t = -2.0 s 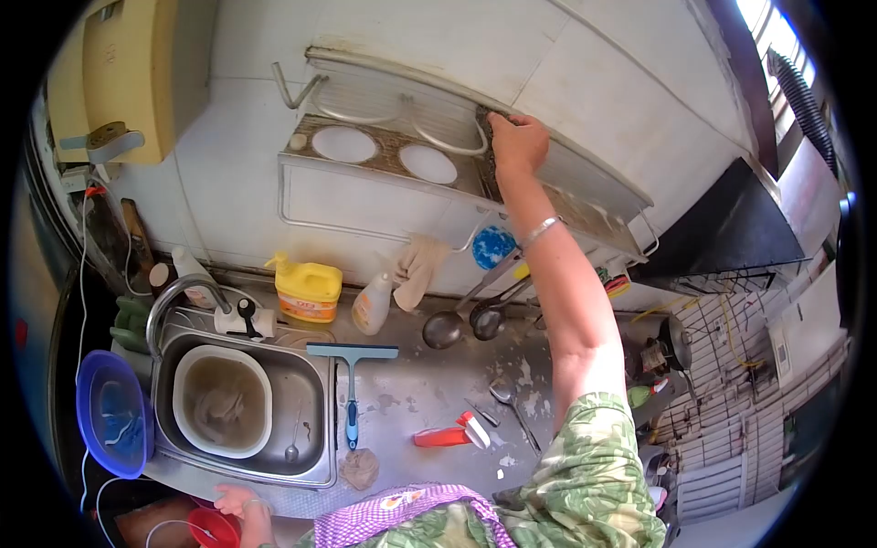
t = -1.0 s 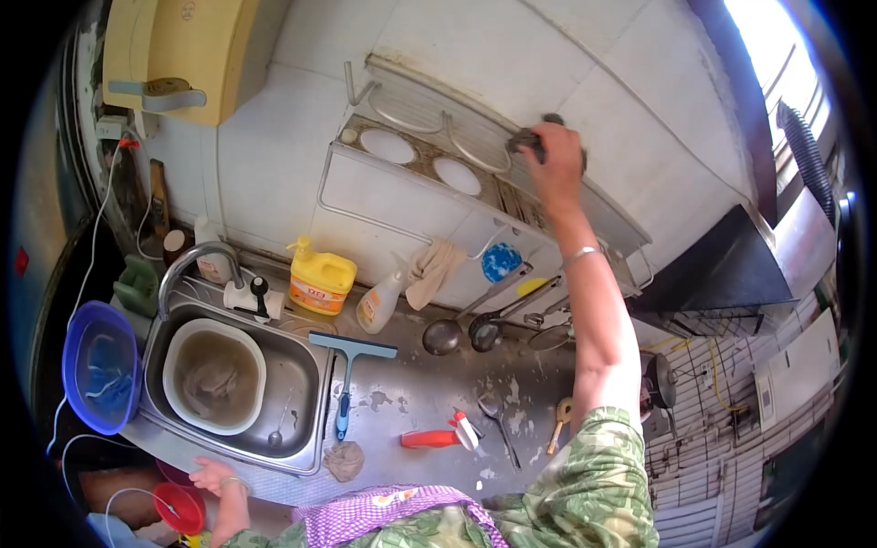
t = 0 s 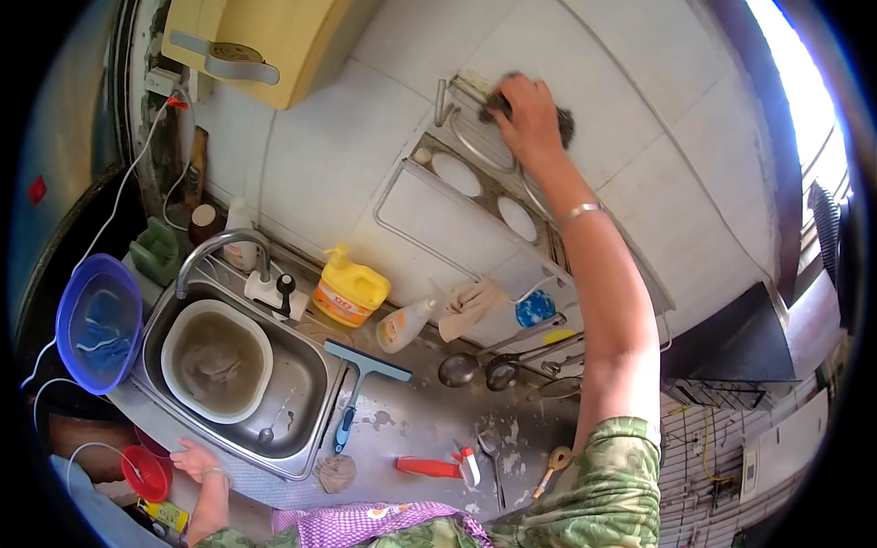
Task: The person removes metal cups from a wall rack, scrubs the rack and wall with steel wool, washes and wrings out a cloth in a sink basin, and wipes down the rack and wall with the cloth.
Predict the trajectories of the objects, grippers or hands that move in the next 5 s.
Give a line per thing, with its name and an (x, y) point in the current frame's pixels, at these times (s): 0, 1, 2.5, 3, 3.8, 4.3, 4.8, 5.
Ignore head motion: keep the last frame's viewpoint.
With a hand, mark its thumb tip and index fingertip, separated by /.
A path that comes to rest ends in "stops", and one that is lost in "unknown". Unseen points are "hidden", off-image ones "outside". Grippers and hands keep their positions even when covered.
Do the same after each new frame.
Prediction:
dark steel wool scrubber: (533, 112) (534, 92) (682, 239) (629, 228) (538, 207) (535, 221) (552, 237) (513, 215)
right hand: (494, 109)/(498, 93) (500, 95)/(493, 82) (690, 248)/(694, 247) (623, 234)/(634, 222) (501, 218)/(495, 197) (512, 226)/(499, 211) (509, 221)/(497, 209) (473, 192)/(460, 178)

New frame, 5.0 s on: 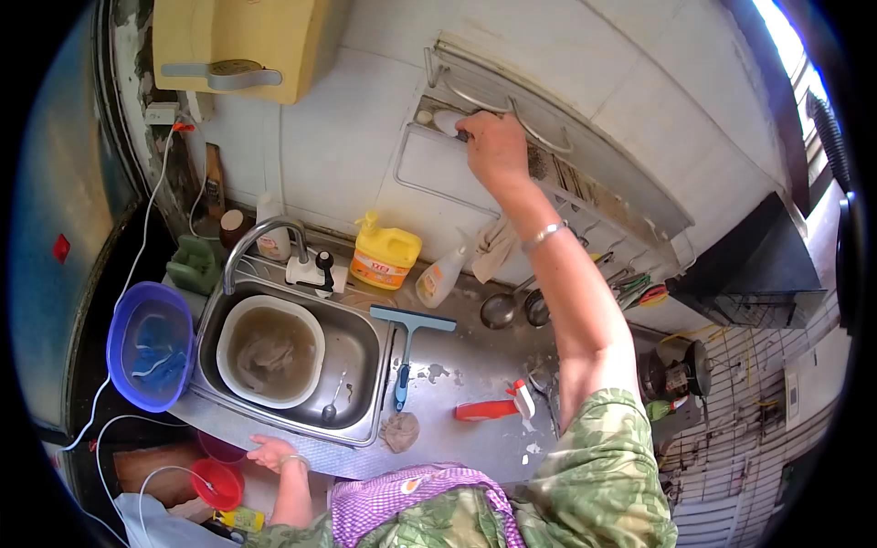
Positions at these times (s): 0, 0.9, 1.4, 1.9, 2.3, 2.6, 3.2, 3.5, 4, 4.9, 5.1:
dark steel wool scrubber: (517, 151) (513, 148) (482, 134) (485, 130) (481, 125) (538, 147) (561, 147) (572, 161) (531, 151) (575, 157) (585, 183)
right hand: (476, 138)/(463, 128) (512, 165)/(518, 137) (492, 135)/(487, 127) (496, 136)/(494, 133) (499, 135)/(488, 121) (539, 165)/(534, 144) (555, 157)/(559, 144) (561, 162)/(563, 144) (534, 150)/(537, 139) (568, 165)/(569, 150) (584, 188)/(582, 170)

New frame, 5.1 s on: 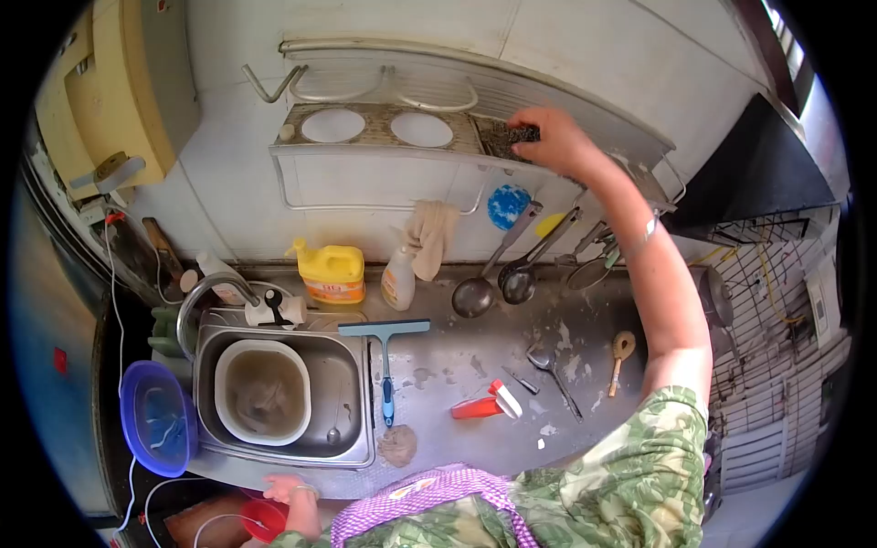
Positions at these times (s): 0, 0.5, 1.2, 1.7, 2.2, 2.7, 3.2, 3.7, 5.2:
dark steel wool scrubber: (513, 136) (503, 121) (506, 134) (489, 116) (484, 114) (561, 152) (584, 159) (634, 173) (448, 338)
right hand: (511, 143)/(505, 121) (499, 131)/(500, 111) (508, 147)/(502, 126) (495, 129)/(494, 109) (493, 121)/(492, 105) (583, 166)/(581, 146) (615, 176)/(609, 157) (655, 184)/(652, 171) (440, 327)/(435, 316)

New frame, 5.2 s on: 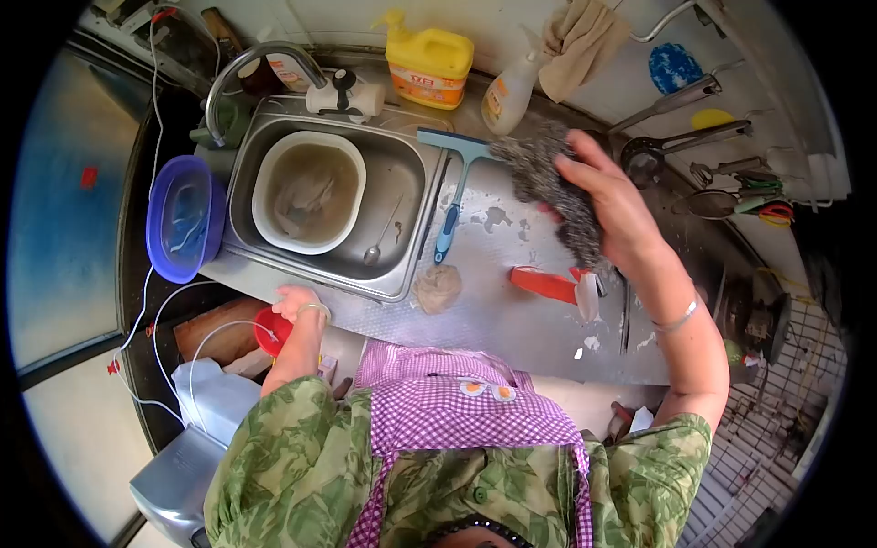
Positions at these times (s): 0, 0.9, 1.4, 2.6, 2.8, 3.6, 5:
dark steel wool scrubber: (551, 185) (331, 173) hidden (391, 198) stops
grey-beige cleaning cloth: (304, 201) (304, 201) (291, 205) (262, 212) (290, 195) (282, 193) (310, 204)
left hand: (279, 289)/(286, 305) (303, 208)/(286, 184) (282, 216)/(274, 211) (228, 195)/(232, 176) (266, 197)/(259, 187) (273, 190)/(288, 183) (304, 207)/(297, 192)
right hand: (561, 159)/(554, 145) (312, 175)/(320, 160) (327, 206)/(324, 183) (305, 209)/(307, 195) (314, 177)/(325, 170) (250, 229)/(257, 215) (322, 218)/(322, 194)

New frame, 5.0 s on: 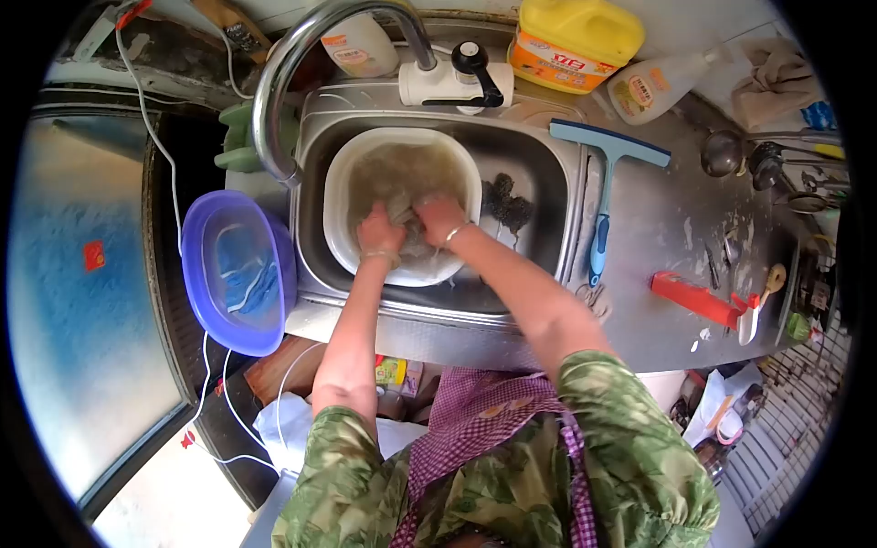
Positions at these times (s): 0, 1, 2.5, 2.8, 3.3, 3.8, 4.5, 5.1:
grey-beige cleaning cloth: (407, 223) (399, 254) (488, 233) (504, 264) (573, 362) (527, 306) (474, 238) (553, 268)
left hand: (397, 227)/(383, 209) (361, 249)/(380, 237) (500, 265)/(499, 248) (529, 279)/(531, 261) (568, 403)/(616, 339) (571, 334)/(559, 301) (515, 296)/(447, 281) (538, 380)/(558, 309)
right hand: (426, 238)/(416, 207) (399, 229)/(384, 211) (470, 205)/(480, 185) (484, 194)/(493, 176) (606, 275)/(563, 247) (497, 244)/(495, 229) (430, 176)/(449, 187) (553, 192)/(501, 184)

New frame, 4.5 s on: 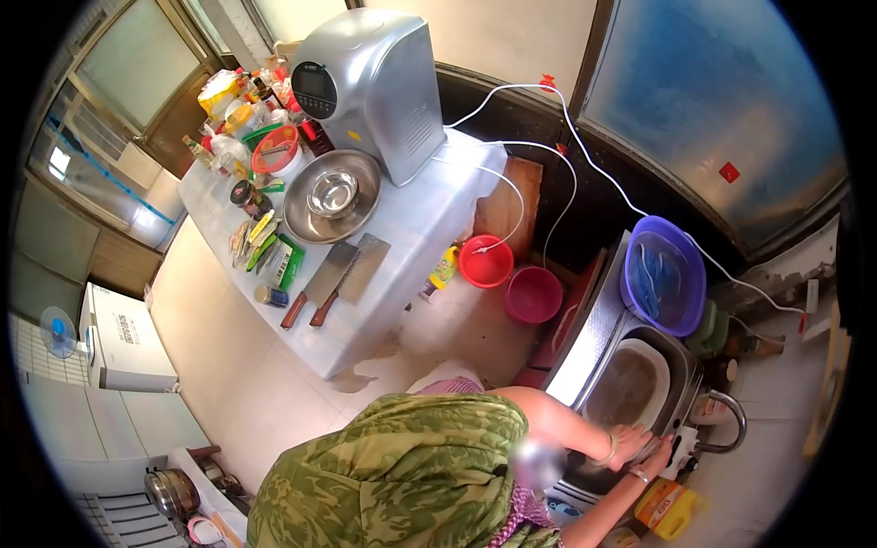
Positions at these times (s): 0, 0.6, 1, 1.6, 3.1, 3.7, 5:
grey-beige cleaning cloth: (647, 449) (653, 486) (650, 481) (654, 478) (663, 470) outside outside
left hand: (622, 466)/(648, 437) (659, 483)/(651, 488) (664, 474)/(653, 486) (653, 491)/(649, 487) (676, 482)/(675, 462) (688, 490)/(713, 472) unknown
right hand: (672, 436)/(661, 441) (673, 486)/(666, 467) (680, 477)/(679, 464) (679, 453)/(681, 454) (668, 482)/(666, 473) outside/(687, 546) outside/(683, 527)

